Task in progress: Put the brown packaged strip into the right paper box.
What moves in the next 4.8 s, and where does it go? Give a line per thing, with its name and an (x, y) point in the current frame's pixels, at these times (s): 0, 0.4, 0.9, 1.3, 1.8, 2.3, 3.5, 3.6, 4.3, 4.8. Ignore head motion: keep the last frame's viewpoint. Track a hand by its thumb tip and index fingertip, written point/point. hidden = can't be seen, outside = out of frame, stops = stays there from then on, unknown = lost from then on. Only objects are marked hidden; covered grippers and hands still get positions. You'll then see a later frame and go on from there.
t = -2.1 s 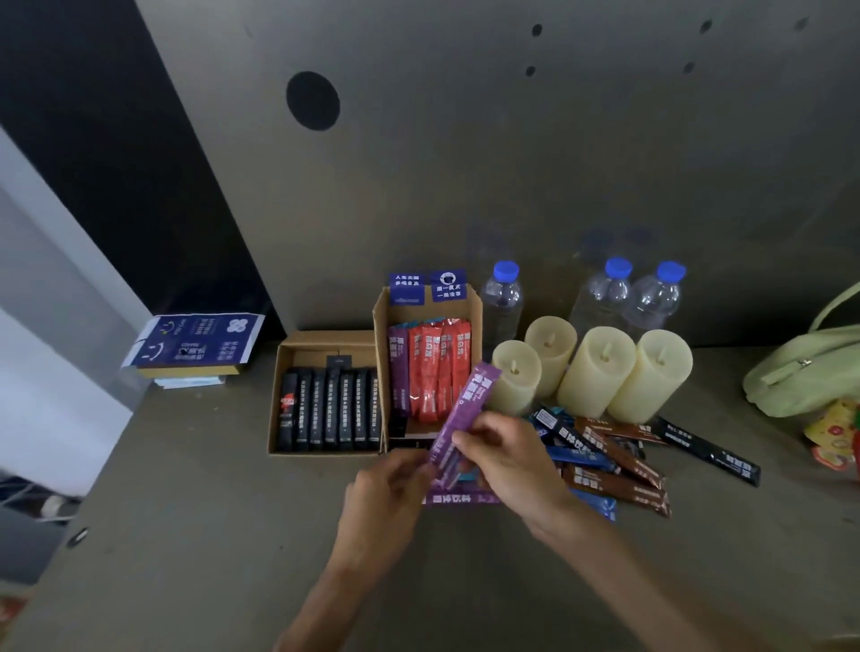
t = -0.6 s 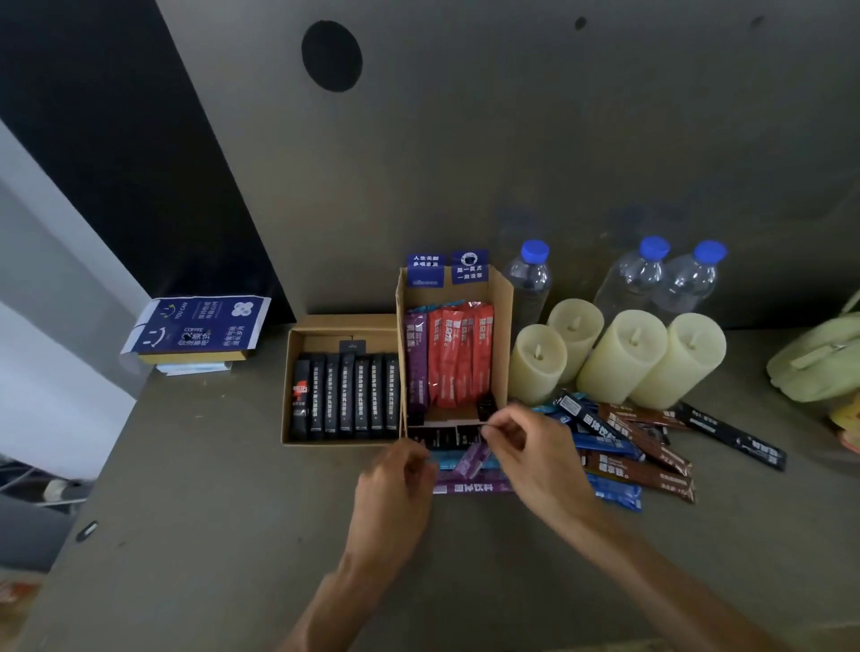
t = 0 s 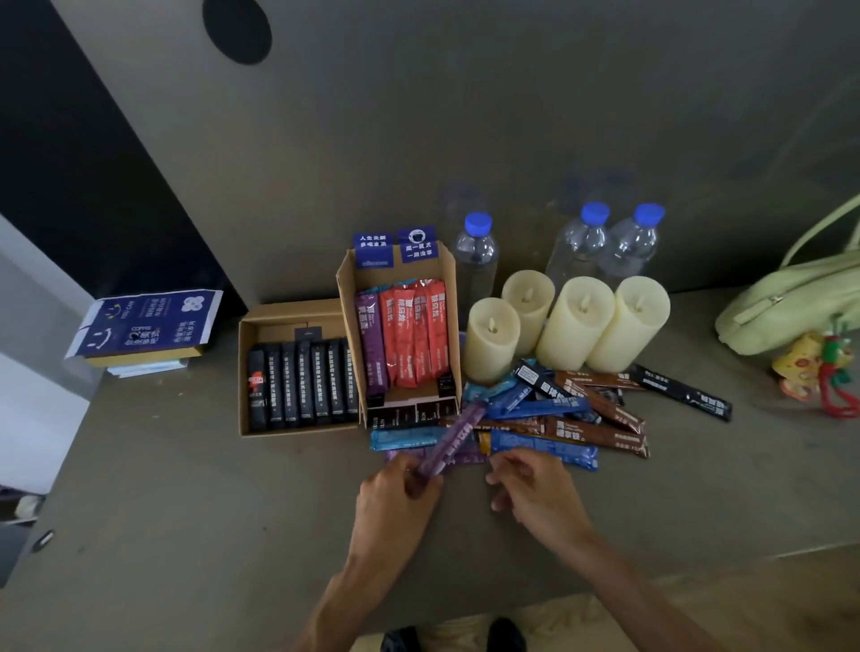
purple stick packet: (451, 440) (454, 475) (467, 471) (430, 481) (396, 349) (390, 341) stops
purple stick packet: (449, 458) (449, 458) (449, 458) (449, 458) (449, 458) (449, 458) (443, 459) (444, 469) (426, 457) (413, 427)
left hand: (438, 477)/(425, 481) (427, 511)/(425, 524) (424, 504)/(440, 536) (394, 435)/(396, 465) (357, 370)/(351, 363) (352, 368)/(351, 368) (405, 479)/(418, 449) (404, 492)/(415, 465) (378, 426)/(388, 433) (426, 445)/(431, 441)
right hand: (499, 462)/(488, 468) (487, 449)/(475, 451) (497, 428)/(487, 440) (463, 521)/(461, 502) (397, 386)/(400, 394) (389, 364)/(401, 353) (478, 469)/(467, 455) (475, 478)/(466, 456) (465, 464)/(455, 470) (455, 463)/(452, 460)

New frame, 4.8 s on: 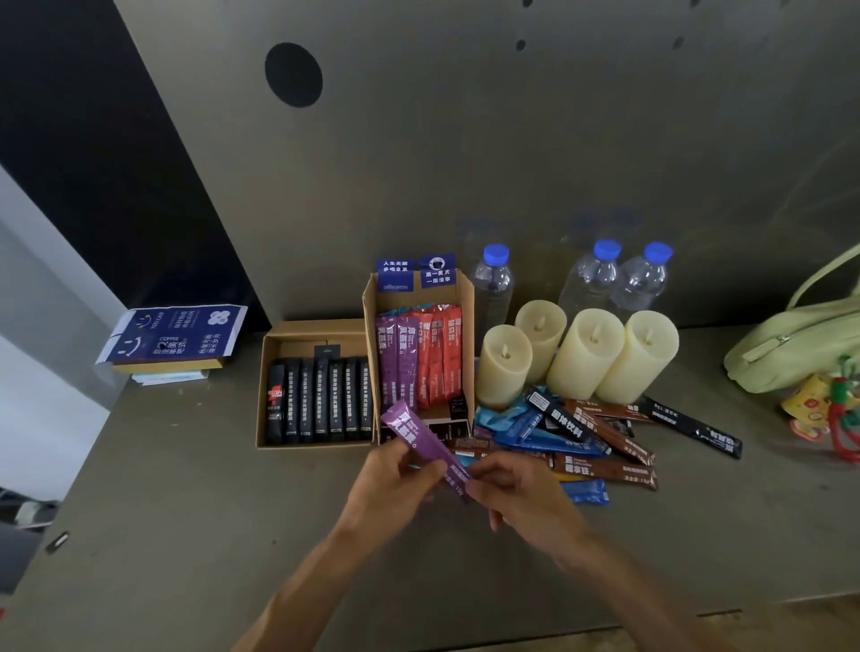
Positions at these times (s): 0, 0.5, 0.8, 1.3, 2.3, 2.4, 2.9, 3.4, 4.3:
purple stick packet: (427, 446) (453, 350) stops
black stick packet: (560, 415) (560, 415) (560, 415) (560, 415) (579, 432) (581, 436) (588, 417) (565, 393) (439, 355)
left hand: (439, 465)/(444, 461) (449, 367)/(448, 350) (440, 361)/(445, 353) (442, 366)/(447, 355) (541, 438)/(563, 406) (542, 433)/(565, 409) (587, 379)/(588, 379) (570, 399)/(570, 396) (429, 382)/(430, 355)
right hand: (467, 484)/(464, 481) (484, 416)/(474, 422) (485, 416)/(473, 423) (485, 418)/(473, 423) (597, 442)/(588, 434) (610, 441)/(597, 439) (603, 443)/(600, 445) (578, 430)/(578, 430) (468, 422)/(468, 406)

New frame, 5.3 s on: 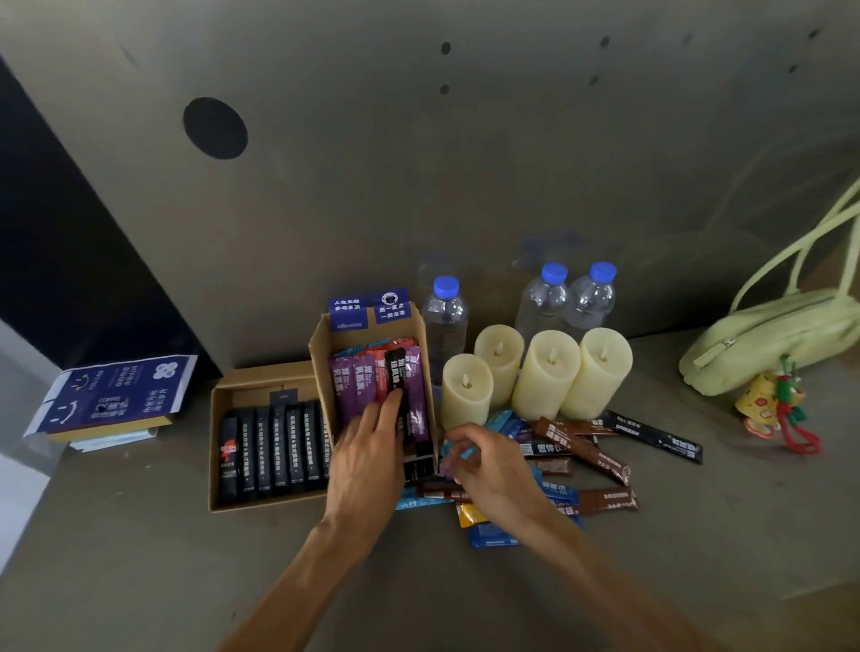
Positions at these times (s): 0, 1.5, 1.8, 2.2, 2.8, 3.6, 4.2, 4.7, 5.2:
dark blue stick packet: hidden (577, 449) (550, 447) (422, 431) (345, 407) stops
dark blue stick packet: hidden (500, 443) (500, 443) (500, 443) (500, 443) (500, 443) (500, 443) (496, 441) (445, 444)
left hand: (394, 444)/(396, 391) (539, 476)/(549, 467) (522, 486)/(527, 482) (376, 469)/(376, 463) (331, 448)/(329, 435) (421, 496)/(422, 496) (490, 471)/(494, 438) (433, 457)/(444, 441) (422, 434)/(429, 438)
right hand: (446, 454)/(441, 443) (582, 446)/(575, 448) (554, 441)/(549, 446) (420, 438)/(428, 453) (355, 415)/(360, 413) (461, 485)/(461, 484) (554, 462)/(549, 446) (556, 427)/(541, 421) (485, 478)/(483, 462)

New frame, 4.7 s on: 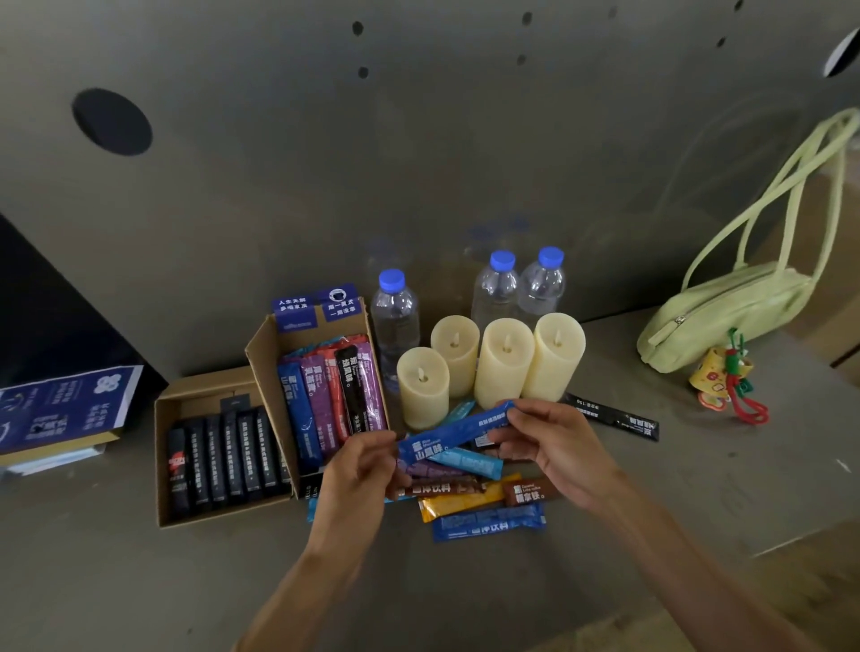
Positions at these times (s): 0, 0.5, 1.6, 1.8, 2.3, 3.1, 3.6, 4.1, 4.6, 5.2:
dark blue stick packet: (457, 433) (402, 440) (334, 388) (331, 388) (331, 397) stops
black stick packet: (611, 417) (611, 417) (611, 417) (611, 417) (611, 417) (615, 416) (600, 412) (390, 417) (371, 394) (373, 397)
left hand: (386, 456)/(397, 438) (372, 434)/(379, 437) (345, 436)/(338, 406) (348, 442)/(343, 402) (379, 443)/(378, 431) (586, 455)/(593, 442) (586, 431)/(590, 413) (379, 448)/(384, 441) (356, 416)/(354, 407) (362, 439)/(363, 390)
right hand: (510, 417)/(496, 411) (439, 473)/(437, 457) (388, 440)/(392, 443) (387, 440)/(392, 441) (426, 445)/(423, 449) (654, 437)/(656, 436) (630, 380)/(619, 377) (423, 383)/(416, 377) (381, 430)/(384, 421) (383, 426)/(384, 424)

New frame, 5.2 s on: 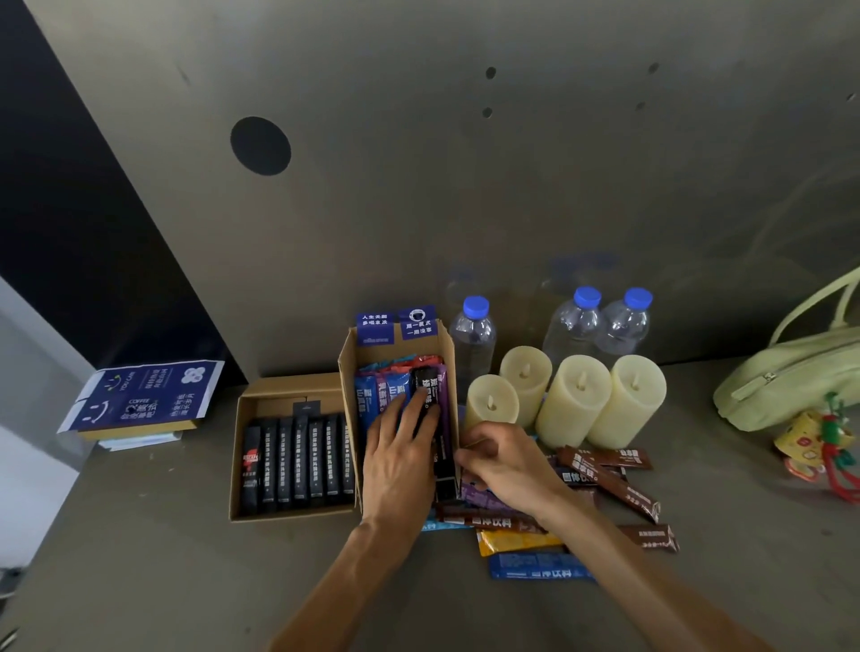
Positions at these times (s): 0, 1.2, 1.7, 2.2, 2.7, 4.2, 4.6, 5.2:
black stick packet: (438, 419) (438, 391) (436, 411) stops
brown stick packet: (611, 485) (611, 485) (604, 479) (565, 454) (421, 445) (370, 429) stops
left hand: (427, 461)/(433, 411) (445, 450)/(452, 410) (549, 487)/(564, 465) (567, 457)/(571, 460) (391, 433)/(385, 434) (352, 436)/(346, 433) (377, 480)/(376, 482) (490, 524)/(507, 462)
right hand: (454, 451)/(454, 449) (490, 488)/(491, 499) (635, 497)/(628, 485) (579, 501)/(595, 496) (440, 478)/(439, 486) (383, 451)/(382, 453) (432, 503)/(433, 510) (569, 507)/(561, 515)

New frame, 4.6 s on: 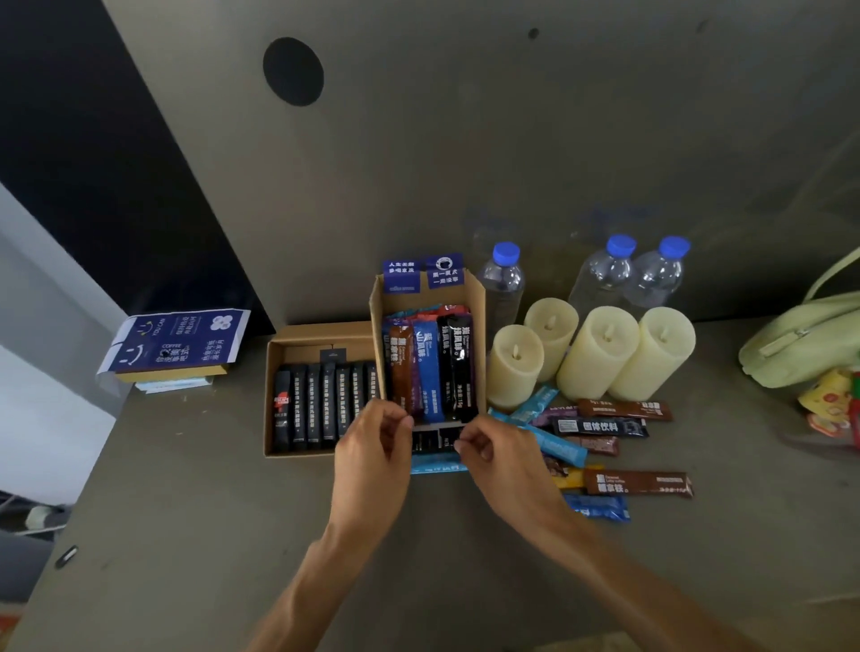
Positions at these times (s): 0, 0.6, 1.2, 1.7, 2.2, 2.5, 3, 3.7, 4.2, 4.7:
light blue stick packet: (533, 405) (533, 405) (560, 410) (510, 413) (449, 391) (430, 370) (418, 376) stops
left hand: (407, 419)/(408, 421) (514, 466)/(531, 409) (506, 452)/(519, 431) (512, 405)/(509, 400) (404, 455)/(425, 411) (391, 446)/(415, 389) (378, 454)/(401, 401) (384, 452)/(408, 398) (406, 538)/(444, 483) (502, 481)/(529, 443)
right hand: (459, 444)/(461, 449) (591, 452)/(584, 459) (603, 413)/(597, 411) (533, 469)/(532, 461) (451, 426)/(457, 437) (435, 404)/(439, 406) (425, 395)/(432, 397) (434, 395)/(436, 388) (535, 451)/(535, 456) (582, 461)/(574, 445)

